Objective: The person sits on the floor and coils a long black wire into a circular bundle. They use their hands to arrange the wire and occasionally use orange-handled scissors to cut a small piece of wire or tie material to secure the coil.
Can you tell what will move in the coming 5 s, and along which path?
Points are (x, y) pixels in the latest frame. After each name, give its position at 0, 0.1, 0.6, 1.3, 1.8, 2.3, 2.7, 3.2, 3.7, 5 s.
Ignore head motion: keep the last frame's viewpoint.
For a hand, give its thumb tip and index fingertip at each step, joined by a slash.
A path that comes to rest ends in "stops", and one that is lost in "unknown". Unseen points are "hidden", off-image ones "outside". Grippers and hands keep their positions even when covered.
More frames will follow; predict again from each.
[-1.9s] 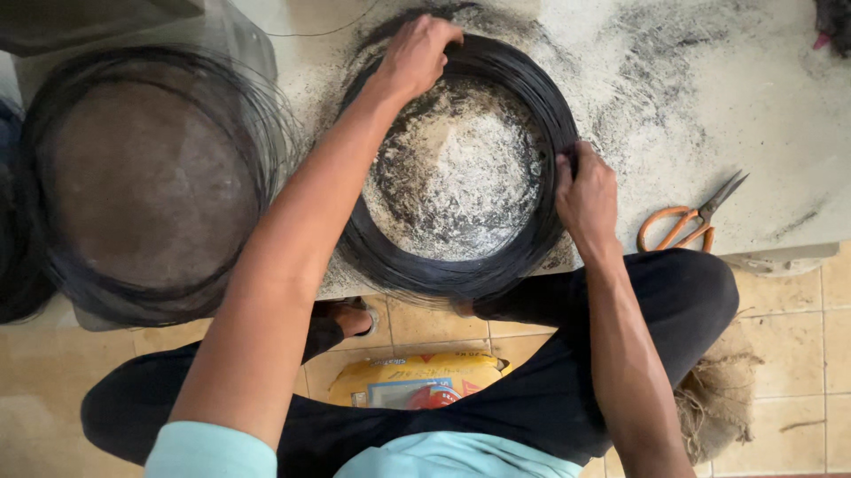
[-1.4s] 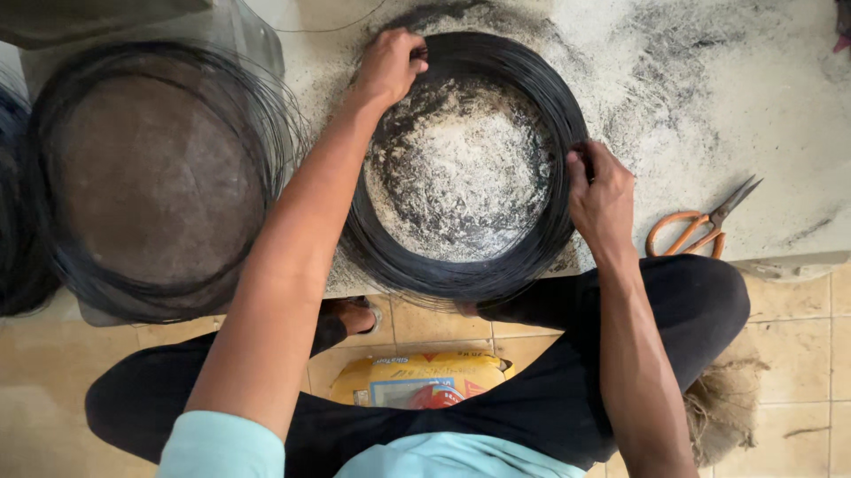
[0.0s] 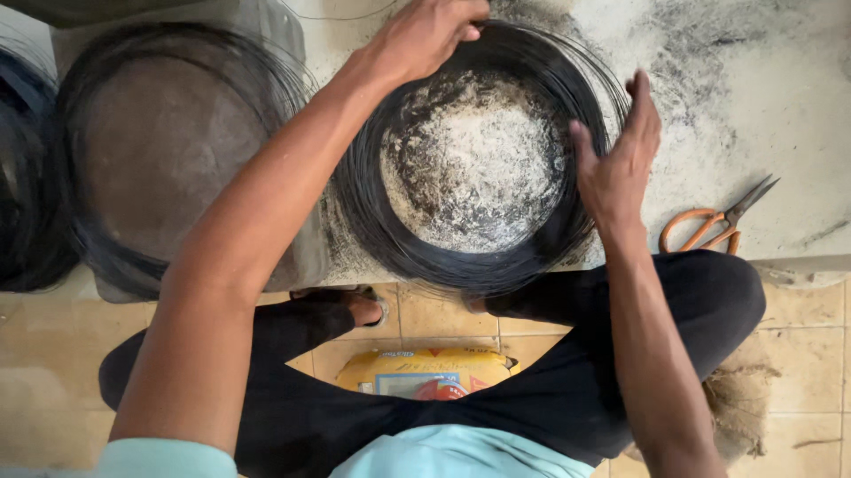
thin bundle of black wire loops: (489, 155) (486, 158) (493, 157) (495, 166) (494, 174) (489, 170) (478, 170) (456, 179) (457, 190) (500, 183)
left hand: (479, 29)/(455, 41) (479, 34)/(462, 43) (365, 135)/(357, 99) (314, 196)/(304, 159) (408, 197)/(341, 174) (371, 191)/(367, 184) (331, 179)/(349, 183) (327, 177)/(345, 186) (331, 200)/(347, 208) (402, 239)/(388, 230)
right hand: (574, 116)/(645, 74) (567, 102)/(616, 60) (615, 77)/(608, 86) (624, 109)/(616, 114) (635, 108)/(630, 112) (618, 102)/(617, 109) (615, 98)/(623, 91) (492, 313)/(488, 340) (487, 294)/(478, 291) (616, 248)/(598, 235)

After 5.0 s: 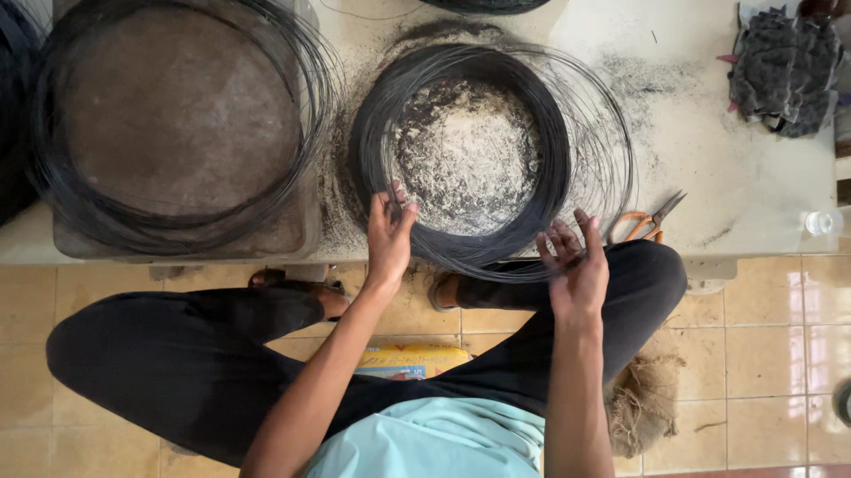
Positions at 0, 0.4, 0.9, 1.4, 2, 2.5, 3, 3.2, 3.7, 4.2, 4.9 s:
thin bundle of black wire loops: (507, 163) (525, 142) (510, 155) (510, 121) (500, 114) (483, 126) (532, 131) (539, 154) (527, 232) (488, 247) (493, 177)
left hand: (417, 207)/(403, 199) (414, 202)/(404, 195) (410, 193)/(374, 146) (397, 160)/(384, 119) (400, 171)/(394, 132) (391, 173)/(388, 137) (403, 148)/(399, 117) (412, 155)/(410, 128) (406, 208)/(405, 194) (391, 213)/(389, 201) (385, 185)/(384, 172)
right hand: (595, 221)/(577, 216) (587, 229)/(581, 223) (580, 232)/(578, 223) (550, 220)/(537, 221) (584, 187)/(666, 160) (563, 63)/(566, 62) (661, 70)/(653, 88) (668, 104)/(657, 132) (618, 166)/(628, 178) (552, 206)/(564, 218) (600, 143)/(589, 128)

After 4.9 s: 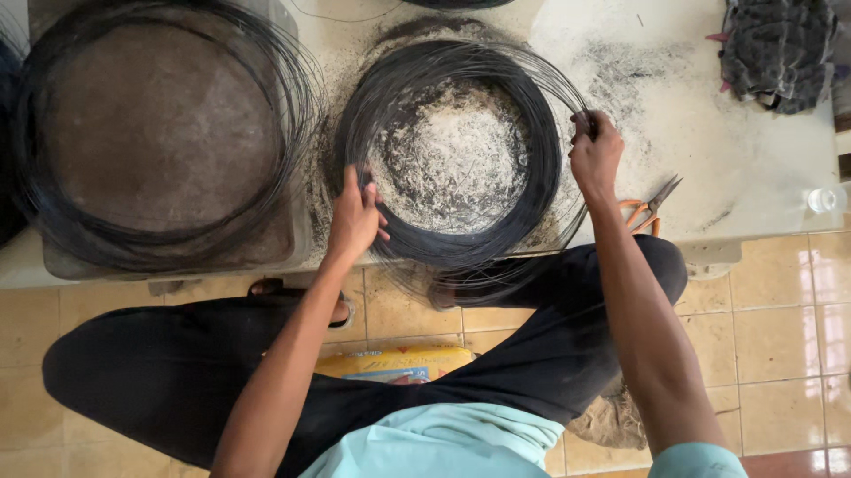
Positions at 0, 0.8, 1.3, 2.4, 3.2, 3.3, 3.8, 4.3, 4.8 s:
thin bundle of black wire loops: (479, 173) (520, 177) (522, 172) (490, 131) (508, 119) (513, 120) (522, 126) (570, 136) (502, 221)
left hand: (370, 188)/(368, 175) (433, 178)/(399, 159) (415, 181)/(399, 155) (338, 117)/(332, 92) (362, 121)/(322, 86) (369, 126)/(339, 104) (392, 134)/(356, 106) (459, 54)/(463, 54) (396, 145)/(405, 160)
right hand: (586, 131)/(574, 117) (615, 129)/(607, 128) (619, 124)/(611, 129) (619, 93)/(598, 103) (673, 81)/(650, 110) (684, 84)/(658, 112) (691, 92)/(670, 116) (722, 77)/(716, 96) (566, 182)/(583, 186)

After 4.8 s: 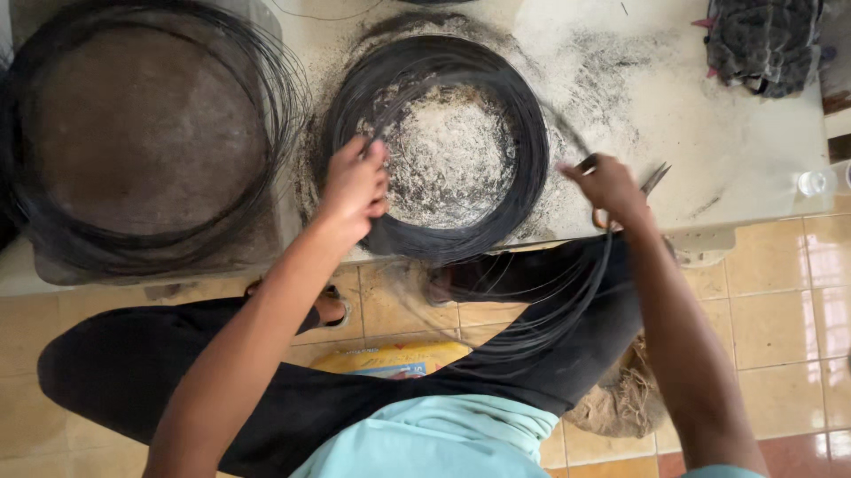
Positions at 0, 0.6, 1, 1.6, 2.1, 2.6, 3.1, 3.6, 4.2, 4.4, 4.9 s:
thin bundle of black wire loops: (488, 215) (426, 253) (457, 269) (479, 257) (573, 216) (597, 117) (528, 80) (613, 71) (670, 82) (655, 93) (644, 89)
left hand: (376, 143)/(385, 157) (313, 190)/(322, 204) (351, 205)/(360, 219) (363, 202)/(373, 217) (431, 171)/(443, 181) (444, 49)/(448, 72) (378, 25)/(372, 39) (479, 24)/(483, 22) (515, 140)/(502, 120) (526, 92)/(521, 103) (488, 116)/(495, 114)
right hand: (552, 175)/(570, 178) (497, 211)/(500, 216) (522, 230)/(537, 243) (575, 215)/(570, 221) (703, 160)/(708, 164) (771, 89)/(779, 108) (699, 31)/(687, 32) (768, 67)/(773, 80) (758, 137)/(758, 134) (747, 134)/(748, 130) (731, 122)/(762, 144)

